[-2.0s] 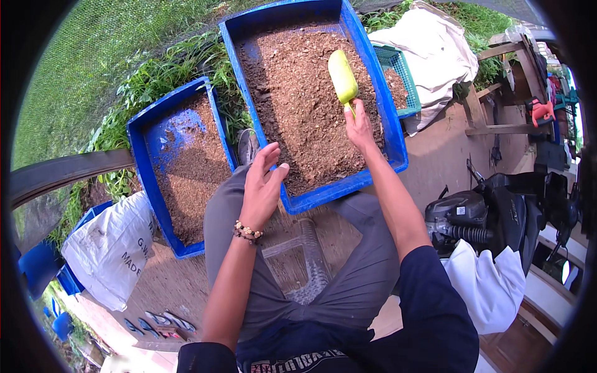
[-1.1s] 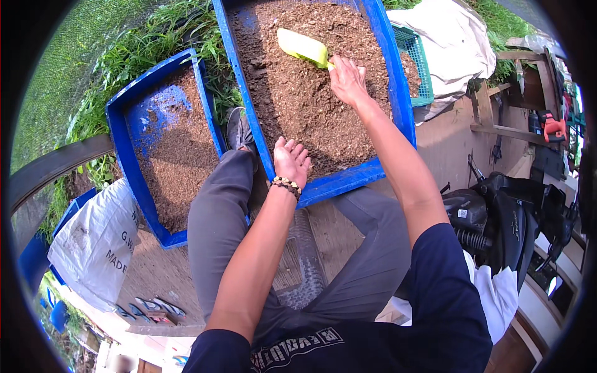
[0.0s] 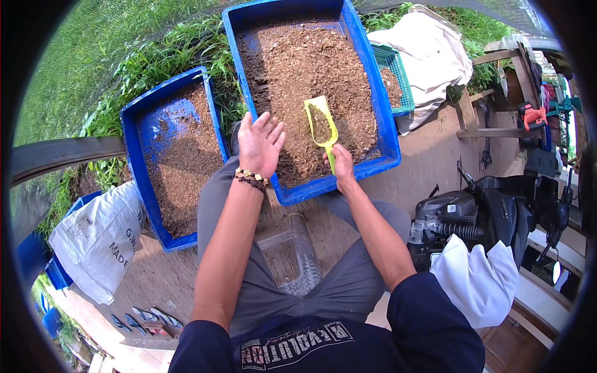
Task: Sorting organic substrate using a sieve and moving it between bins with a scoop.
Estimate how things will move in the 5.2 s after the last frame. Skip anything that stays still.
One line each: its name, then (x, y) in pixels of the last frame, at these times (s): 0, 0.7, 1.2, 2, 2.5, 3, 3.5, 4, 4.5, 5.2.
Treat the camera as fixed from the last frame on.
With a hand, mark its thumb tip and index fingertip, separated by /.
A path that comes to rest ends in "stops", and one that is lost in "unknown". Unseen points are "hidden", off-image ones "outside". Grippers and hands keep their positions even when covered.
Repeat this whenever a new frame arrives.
lime green plastic scoop: (322, 125) (174, 131) (314, 71) (299, 107) (214, 120) (295, 111) (279, 124) (258, 92) (302, 109) (277, 125)
left hand: (248, 113)/(268, 115) (168, 222)/(182, 210) (145, 177)/(159, 167) (157, 193)/(148, 191) (195, 256)/(206, 251) (230, 195)/(208, 179) (218, 181)/(191, 181) (223, 179)/(201, 184) (223, 179)/(202, 184) (220, 182)/(199, 188)
right hand: (332, 149)/(325, 153) (215, 146)/(208, 139) (324, 99)/(325, 90) (305, 130)/(299, 124) (243, 150)/(241, 138) (302, 143)/(304, 132) (287, 150)/(281, 143) (267, 133)/(265, 120) (300, 147)/(303, 134) (288, 154)/(282, 144)

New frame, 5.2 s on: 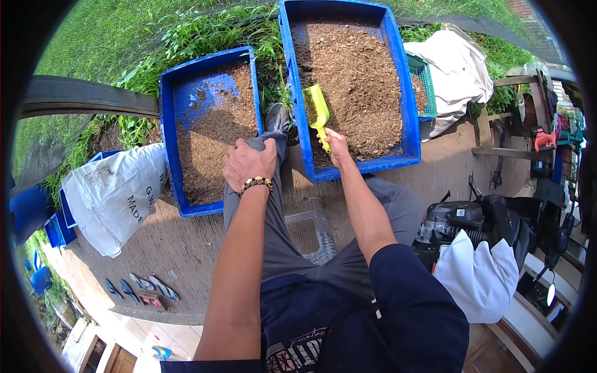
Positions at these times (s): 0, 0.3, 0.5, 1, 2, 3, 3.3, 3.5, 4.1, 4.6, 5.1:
lime green plastic scoop: (317, 109) (336, 98) (284, 87) (343, 112) (299, 88) (324, 108) (334, 98) (335, 90) (374, 105) (339, 89) (321, 99)
right hand: (324, 137)/(319, 128) (327, 124)/(326, 114) (294, 126)/(294, 112) (337, 144)/(340, 131) (304, 129)/(303, 115) (323, 134)/(323, 124) (328, 127)/(328, 115) (327, 123)/(329, 109) (371, 139)/(375, 128) (336, 120)/(338, 110) (326, 126)/(324, 117)

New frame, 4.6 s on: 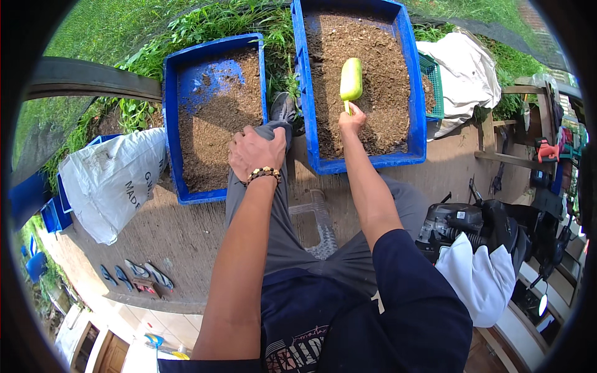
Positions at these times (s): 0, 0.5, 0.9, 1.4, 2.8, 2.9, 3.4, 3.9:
lime green plastic scoop: (351, 81) (332, 90) (304, 66) (351, 77) (349, 84) (332, 86) (341, 84) (335, 82)
right hand: (345, 112)/(348, 102) (335, 117)/(333, 108) (312, 108)/(313, 95) (346, 108)/(349, 98) (342, 116)/(347, 106) (334, 116)/(336, 108) (341, 112)/(338, 105) (334, 120)/(336, 107)

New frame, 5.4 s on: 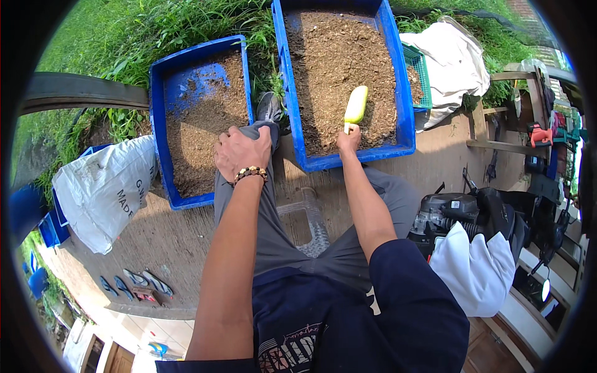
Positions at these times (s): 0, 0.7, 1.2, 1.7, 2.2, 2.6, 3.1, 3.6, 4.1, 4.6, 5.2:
lime green plastic scoop: (355, 106) (342, 106) (305, 76) (343, 107) (351, 102) (309, 79) (319, 108) (313, 81) (318, 99) (315, 111) (299, 78)
right hand: (341, 133)/(346, 128) (339, 132)/(339, 125) (308, 116)/(309, 103) (338, 135)/(340, 130) (344, 130)/(347, 125) (312, 119)/(312, 105) (322, 139)/(323, 131) (309, 119)/(309, 108) (317, 134)/(319, 123) (323, 140)/(319, 132) (299, 119)/(302, 104)

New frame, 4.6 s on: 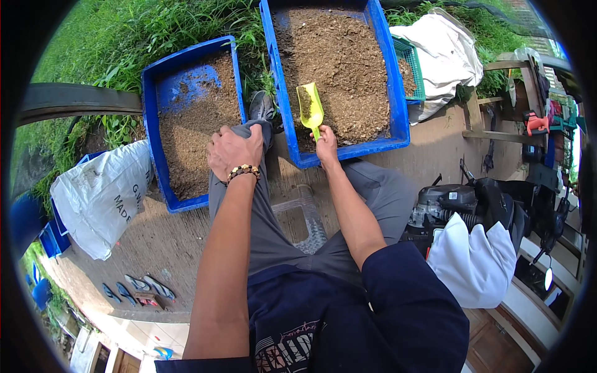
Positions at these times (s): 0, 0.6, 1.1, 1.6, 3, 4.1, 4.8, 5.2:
lime green plastic scoop: (310, 107) (292, 74) (364, 131) (334, 130) (334, 128) (319, 127) (334, 124) (269, 85)
right hand: (318, 136)/(315, 128) (294, 115)/(295, 100) (381, 131)/(386, 128) (348, 135)/(353, 131) (350, 132)/(356, 129) (336, 133)/(341, 130) (350, 132)/(351, 134) (294, 97)/(300, 90)

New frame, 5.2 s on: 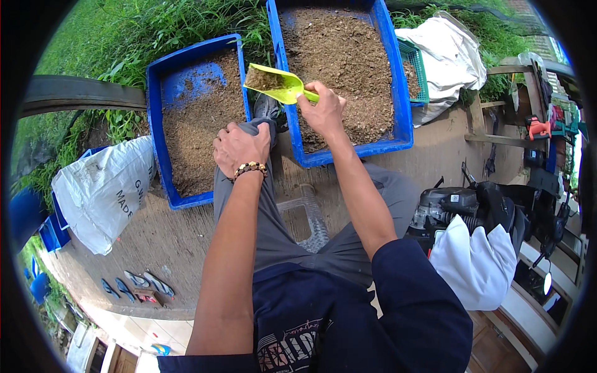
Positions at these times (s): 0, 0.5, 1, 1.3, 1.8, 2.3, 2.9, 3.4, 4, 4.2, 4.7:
lime green plastic scoop: (276, 84) (356, 97) (373, 103) (382, 84) (345, 68) (347, 103) (305, 69) (350, 74) (326, 62) (312, 88) (314, 110)
right hand: (300, 96)/(307, 89) (348, 118)/(355, 122) (361, 114)/(358, 124) (373, 92)/(372, 103) (340, 81)/(344, 91) (357, 113)/(341, 119) (303, 93)/(306, 101) (341, 89)/(342, 99) (327, 78)/(336, 84) (319, 106)/(328, 106) (329, 120)/(315, 129)

